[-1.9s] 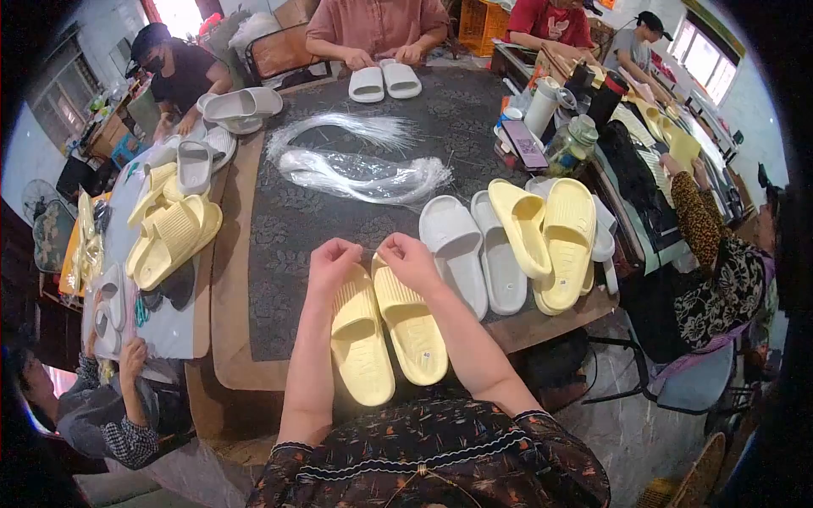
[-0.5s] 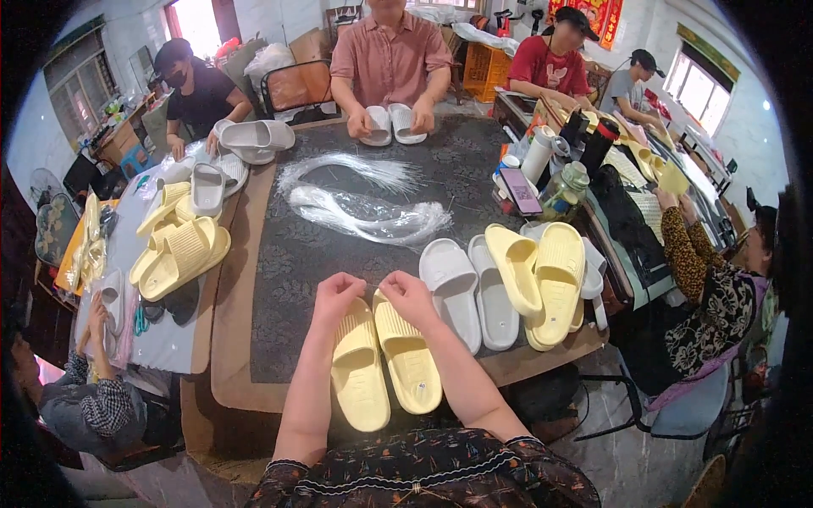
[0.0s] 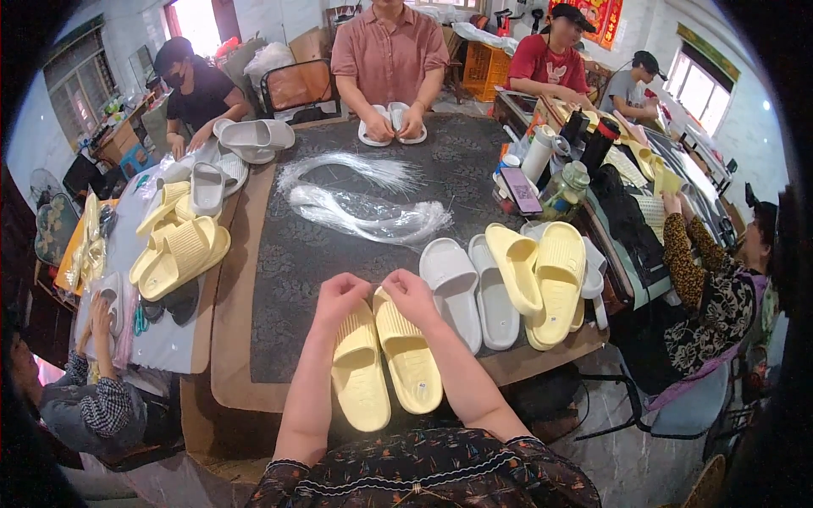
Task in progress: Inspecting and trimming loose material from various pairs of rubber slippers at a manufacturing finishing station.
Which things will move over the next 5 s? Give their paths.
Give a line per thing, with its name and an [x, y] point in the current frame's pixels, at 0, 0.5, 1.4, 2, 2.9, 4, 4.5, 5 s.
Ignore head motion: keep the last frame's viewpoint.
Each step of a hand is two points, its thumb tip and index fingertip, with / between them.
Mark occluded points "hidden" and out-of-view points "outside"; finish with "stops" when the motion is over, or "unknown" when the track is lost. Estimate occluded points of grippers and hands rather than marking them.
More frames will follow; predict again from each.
left hand: [370, 290]/[367, 292] [369, 290]/[368, 291] [359, 283]/[355, 280] outside unknown

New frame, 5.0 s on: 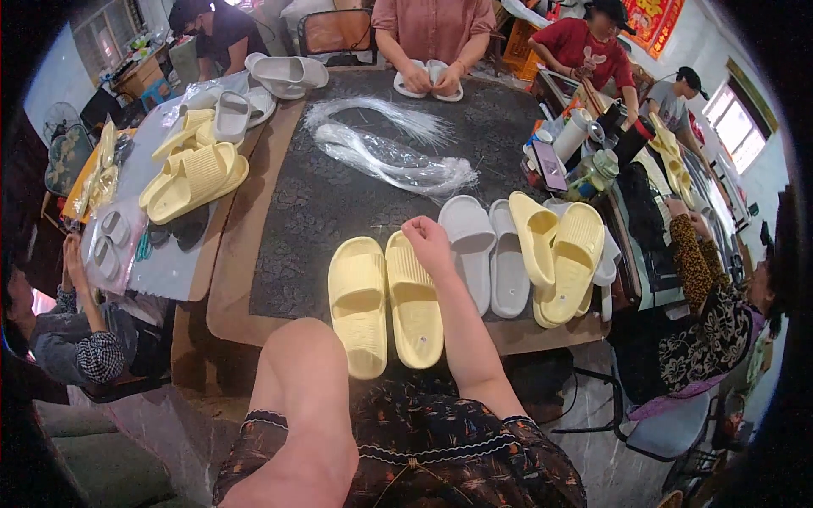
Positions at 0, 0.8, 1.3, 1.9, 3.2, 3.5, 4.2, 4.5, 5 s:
yellow slipper (left foot): [358, 306] [358, 306] [358, 306] [358, 306] [358, 306] [358, 306] [358, 306] [358, 306] [367, 321]
yellow slipper (left foot): [165, 175] [165, 175] [165, 175] [165, 175] [165, 175] [161, 179] [341, 216] [373, 216] [373, 216]
yellow slipper with sticker: [192, 182] [192, 182] [192, 182] [192, 182] [192, 182] [193, 181] [376, 256] [328, 231] [343, 225]
right hand: [405, 225]/[406, 229] [405, 226]/[405, 229] [405, 225]/[405, 228] [413, 226]/[414, 230] [408, 225]/[408, 228] [407, 225]/[409, 228] [417, 225]/[419, 217] [408, 242]/[418, 244] [389, 302]/[405, 304]

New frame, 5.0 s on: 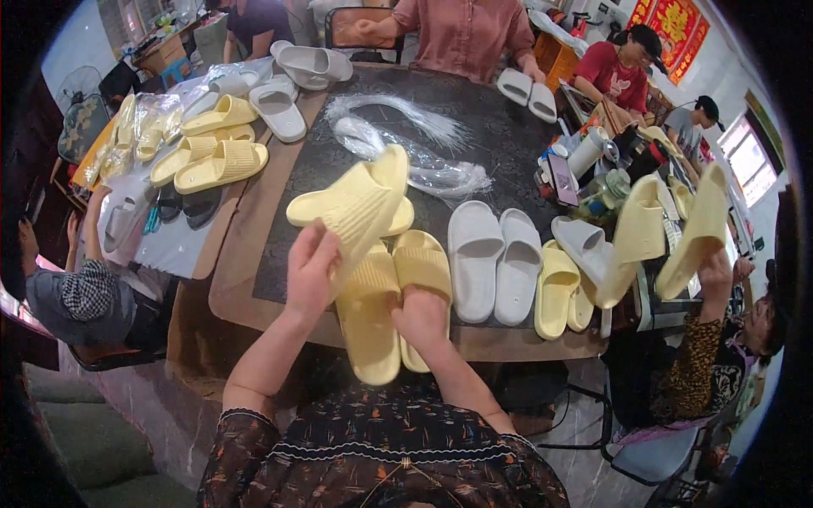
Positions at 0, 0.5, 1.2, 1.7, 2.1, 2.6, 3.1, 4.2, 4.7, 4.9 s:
yellow slipper (left foot): [370, 315] [521, 256] [518, 264] stops
yellow slipper with sticker: [423, 286] [571, 255] [561, 271] stops
yellow slipper (left foot): [324, 211] [324, 211] [342, 255] [367, 293] [368, 301] stops
yellow slipper with sticker: [357, 216] [404, 283] [387, 288] [418, 285] stops
left hand: [335, 234]/[339, 218] [396, 293]/[396, 287] [360, 270]/[346, 264] [390, 316]/[393, 289] [403, 272]/[409, 258] [393, 254]/[393, 253] stops
right hand: [393, 299]/[408, 302] [545, 258]/[554, 264] [404, 305]/[432, 267] [437, 278]/[437, 249] [427, 268]/[432, 254] [407, 262]/[412, 256] [412, 256]/[416, 254] stops

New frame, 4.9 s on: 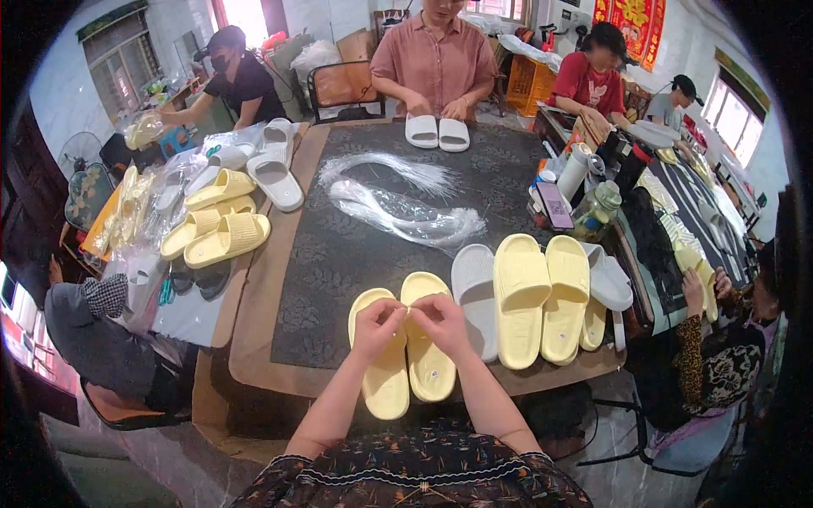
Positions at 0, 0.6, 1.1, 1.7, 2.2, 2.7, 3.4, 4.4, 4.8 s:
yellow slipper with sticker: [428, 339] [428, 339] [428, 339] [428, 339] [428, 339] [428, 339] [428, 339] [417, 308] [416, 303]
left hand: [404, 311]/[403, 309] [404, 309]/[403, 308] [402, 310]/[402, 307] [406, 308]/[407, 306] [405, 309]/[404, 307] [402, 311]/[405, 312] [399, 310]/[400, 319] [308, 271]/[298, 257] [226, 245]/[212, 218]
right hand: [416, 308]/[419, 302] [415, 309]/[419, 305] [420, 305]/[423, 300] [421, 306]/[423, 304] [422, 304]/[425, 302] [416, 312]/[420, 308] [417, 308]/[420, 306] [406, 355]/[418, 342] [394, 337]/[413, 315]

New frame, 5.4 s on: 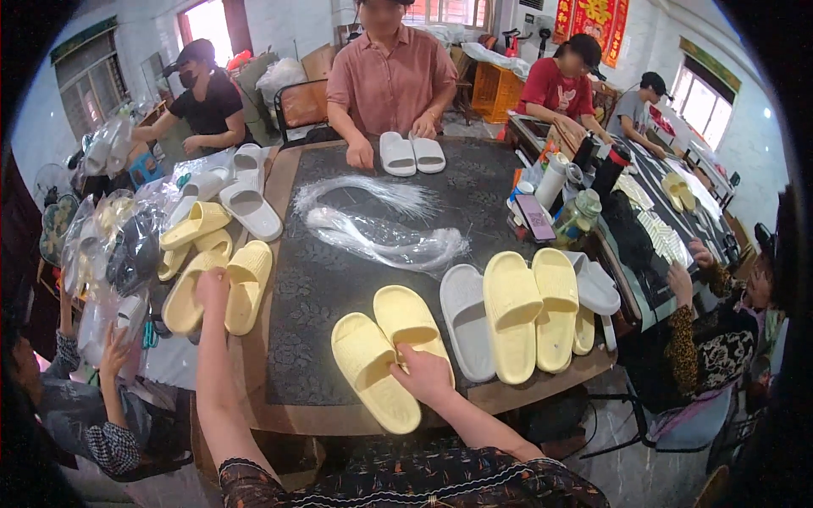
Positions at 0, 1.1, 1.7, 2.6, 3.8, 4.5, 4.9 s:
yellow slipper (left foot): [373, 372] [534, 301] [542, 270] [545, 294] stops
yellow slipper with sticker: [410, 333] [580, 267] [598, 298] [588, 300] stops
yellow slipper (left foot): [193, 291] [359, 346] [346, 365] [373, 372] stops
yellow slipper with sticker: [248, 287] [413, 361] [413, 361] [421, 361] [422, 374] stops
left hand: [225, 274]/[222, 272] [382, 356]/[364, 317] [382, 366]/[345, 322] [372, 365]/[359, 347] [373, 298]/[376, 293] [372, 298]/[375, 293] [382, 305]/[382, 300]
right hand: [394, 365]/[401, 345] [568, 297]/[572, 287] [562, 271]/[578, 245] [424, 358]/[418, 341] [400, 301]/[402, 300] [394, 309]/[393, 307] [394, 309]/[395, 309]

